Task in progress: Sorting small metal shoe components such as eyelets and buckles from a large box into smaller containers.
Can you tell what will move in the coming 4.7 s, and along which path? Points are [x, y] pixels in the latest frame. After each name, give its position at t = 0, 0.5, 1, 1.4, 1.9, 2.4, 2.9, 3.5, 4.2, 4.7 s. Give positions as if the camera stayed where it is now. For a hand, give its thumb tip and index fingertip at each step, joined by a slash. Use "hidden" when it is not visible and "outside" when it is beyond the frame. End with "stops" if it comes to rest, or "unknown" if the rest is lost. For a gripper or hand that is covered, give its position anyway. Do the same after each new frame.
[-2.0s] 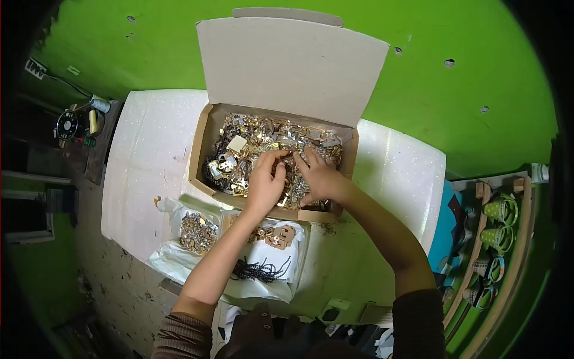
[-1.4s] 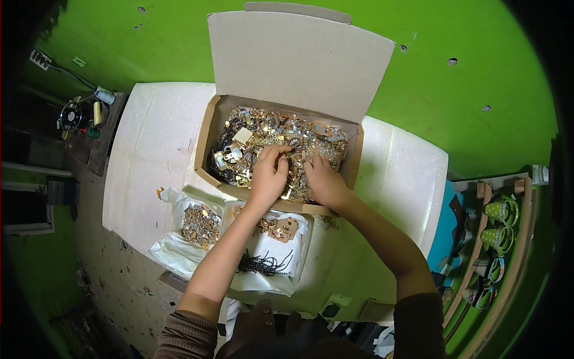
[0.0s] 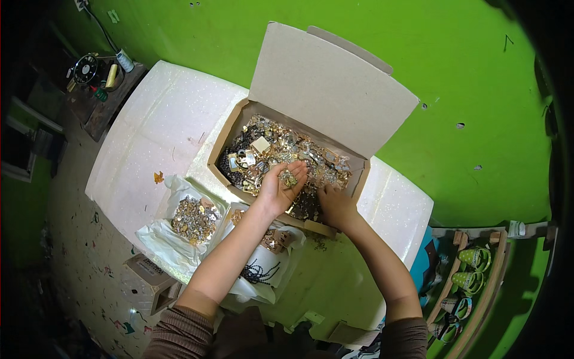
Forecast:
left hand: [285, 163]/[299, 163] [285, 166]/[298, 167] [284, 170]/[296, 170] [283, 170]/[296, 170] [282, 173]/[295, 170] [283, 170]/[297, 166] [279, 167]/[294, 161] [277, 165]/[291, 160] [278, 169]/[291, 164] [283, 171]/[293, 173]
right hand: [324, 210]/[321, 196] [321, 204]/[321, 197] [318, 203]/[319, 196] [319, 196]/[319, 193] [303, 178]/[297, 170] [319, 200]/[319, 194] [320, 196]/[317, 184] [317, 204]/[317, 197] [312, 203]/[314, 201] [295, 178]/[289, 174]

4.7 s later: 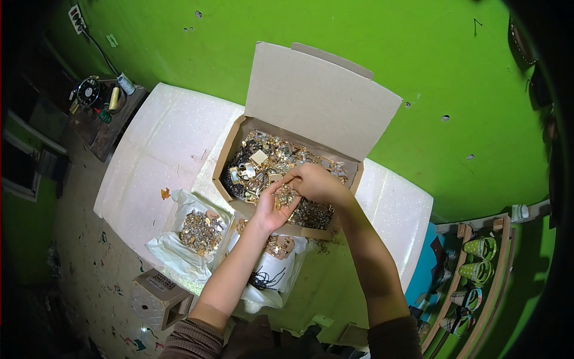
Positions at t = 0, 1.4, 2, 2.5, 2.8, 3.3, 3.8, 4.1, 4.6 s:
handful of small gold and silver metal fittings: [284, 196] [171, 217] [175, 227] [196, 239] [196, 245] [194, 250] [197, 241] [192, 239] [180, 232]
left hand: [281, 180]/[291, 181] [166, 202]/[178, 204] [175, 215]/[181, 217] [193, 225]/[197, 228] [193, 233]/[198, 233] [190, 238]/[193, 237] [196, 233]/[203, 227] [192, 232]/[203, 225] [181, 221]/[193, 221]
right hand: [292, 185]/[287, 182] [163, 239]/[169, 234] [168, 246]/[172, 244] [238, 260]/[241, 260] [268, 238]/[267, 239] [271, 239]/[277, 225] [222, 264]/[223, 256] [191, 255]/[195, 246] [174, 239]/[185, 235]

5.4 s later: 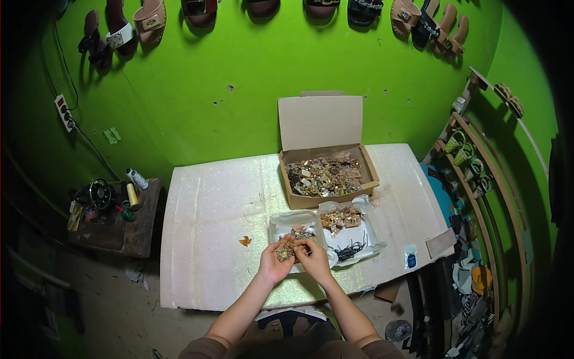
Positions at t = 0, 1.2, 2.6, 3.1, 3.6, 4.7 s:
handful of small gold and silver metal fittings: [285, 252] [286, 254] [276, 245] [276, 247] stops
left hand: [279, 243]/[287, 237] [282, 244]/[292, 233] [270, 237]/[279, 228] [270, 239]/[279, 230] [270, 240]/[279, 230] [266, 242]/[275, 232]
right hand: [297, 249]/[298, 245] [295, 248]/[295, 243] [309, 233]/[309, 231] [294, 246]/[293, 241] [291, 251]/[293, 247] [303, 240]/[303, 237]

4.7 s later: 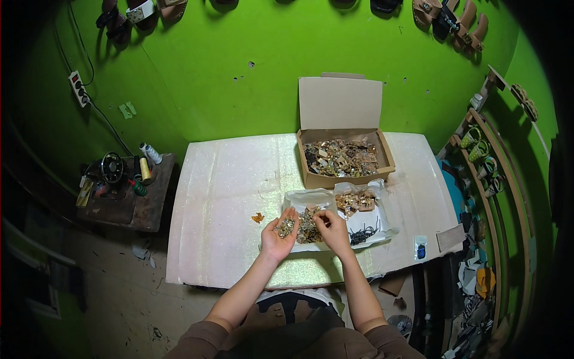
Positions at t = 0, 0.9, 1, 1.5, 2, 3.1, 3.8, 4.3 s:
handful of small gold and silver metal fittings: [285, 227] [304, 221] [305, 221] [304, 222] [312, 225] [320, 223] [319, 227] [321, 228]
left hand: [279, 219]/[289, 209] [296, 199]/[303, 210] [298, 199]/[303, 211] [302, 199]/[303, 212] [287, 200]/[291, 205] [311, 213]/[317, 206] [310, 221]/[306, 217] [316, 224]/[312, 217]
right hand: [316, 218]/[316, 216] [312, 212]/[307, 211] [312, 211]/[308, 211] [310, 212]/[306, 211] [317, 213]/[310, 211] [330, 215]/[319, 211] stops

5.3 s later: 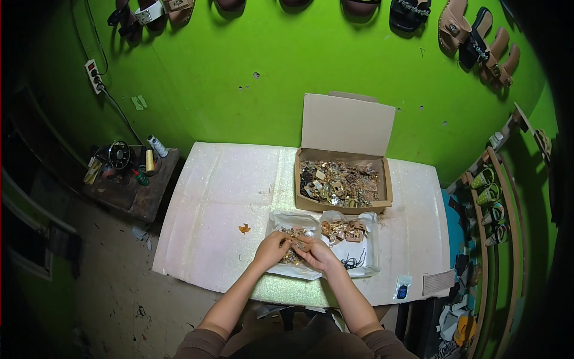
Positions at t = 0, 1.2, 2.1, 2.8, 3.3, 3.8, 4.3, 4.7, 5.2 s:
handful of metal fittings with a shiny silver ornament: hidden hidden hidden hidden [348, 193] [350, 192] [343, 206] [310, 240] [291, 246]
left hand: [289, 241]/[288, 239] [319, 223]/[318, 218] [350, 194]/[349, 191] [343, 187]/[346, 187] [343, 185]/[352, 182] [342, 185]/[349, 183] [338, 195]/[346, 187] [306, 230]/[315, 220] [291, 236]/[303, 228]
right hand: [301, 246]/[297, 236] [342, 239]/[334, 224] [353, 198]/[349, 191] [355, 196]/[353, 193] [352, 190]/[348, 186] [362, 186]/[351, 182] [375, 201]/[365, 195] [337, 240]/[329, 233] [303, 244]/[302, 238]

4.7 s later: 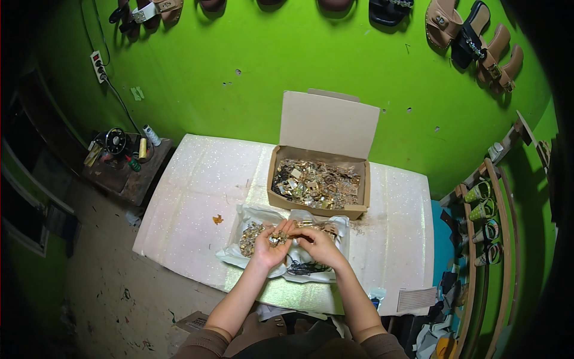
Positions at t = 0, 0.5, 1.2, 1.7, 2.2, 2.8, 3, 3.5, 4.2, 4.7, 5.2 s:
handful of metal fittings with a shiny silver ornament: [277, 239] [257, 242] [236, 238] [240, 241] [253, 245] [240, 241] [236, 239] [235, 240] [237, 238] [250, 240] [251, 247]
left hand: [273, 228]/[285, 219] [257, 232]/[271, 226] [235, 228]/[248, 223] [241, 231]/[256, 228] [252, 233]/[266, 226] unknown
right hand: [299, 241]/[292, 233] [265, 241]/[266, 235] [267, 238]/[268, 235] [248, 244]/[249, 236] [264, 244]/[265, 240] [278, 239]/[279, 239] [275, 238]/[275, 236] [234, 247]/[239, 243] [258, 240]/[262, 238] [274, 236]/[274, 232] [255, 247]/[256, 237]

